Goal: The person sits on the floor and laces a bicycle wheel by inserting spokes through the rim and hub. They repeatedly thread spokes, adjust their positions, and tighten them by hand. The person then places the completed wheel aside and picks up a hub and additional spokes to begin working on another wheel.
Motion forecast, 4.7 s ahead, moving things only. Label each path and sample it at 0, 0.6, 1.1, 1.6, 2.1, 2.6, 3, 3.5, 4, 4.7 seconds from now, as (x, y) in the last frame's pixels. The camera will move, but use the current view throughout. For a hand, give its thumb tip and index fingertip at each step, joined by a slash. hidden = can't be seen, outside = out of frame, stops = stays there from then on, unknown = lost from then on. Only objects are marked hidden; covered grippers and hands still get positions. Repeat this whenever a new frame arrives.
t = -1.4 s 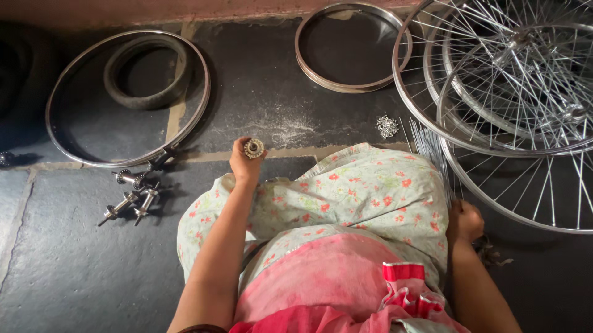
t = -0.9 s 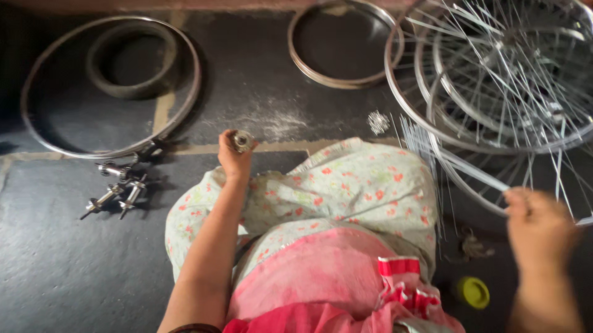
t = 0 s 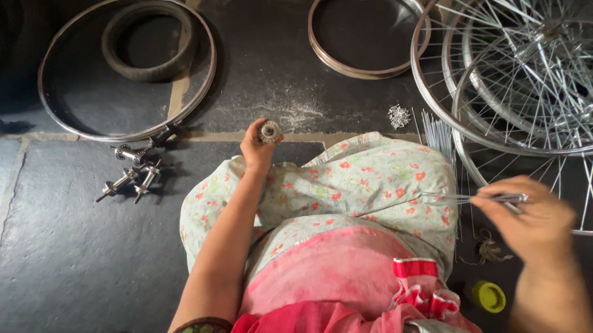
metal bicycle wheel hub: (270, 132) (285, 145) (296, 142) (295, 143) (296, 143) (296, 142) (294, 142) (274, 136) (288, 136) (285, 139)
small bunch of steel spokes: (482, 198) (390, 161) (346, 149) (341, 155) (328, 151) (336, 144) (352, 163) (353, 189) (356, 198) (349, 209)
left hand: (280, 137)/(266, 121) (296, 150)/(289, 136) (307, 146)/(298, 131) (306, 146)/(297, 131) (306, 146)/(296, 133) (307, 146)/(295, 132) (304, 145)/(294, 132) (285, 135)/(274, 129) (300, 140)/(295, 121) (299, 138)/(287, 123)
right hand: (476, 197)/(483, 189) (361, 158)/(367, 151) (324, 142)/(329, 137) (323, 148)/(325, 143) (325, 158)/(316, 152) (336, 142)/(329, 137) (337, 151)/(339, 149) (333, 168)/(331, 163) (338, 174)/(333, 170) (332, 188)/(330, 186)

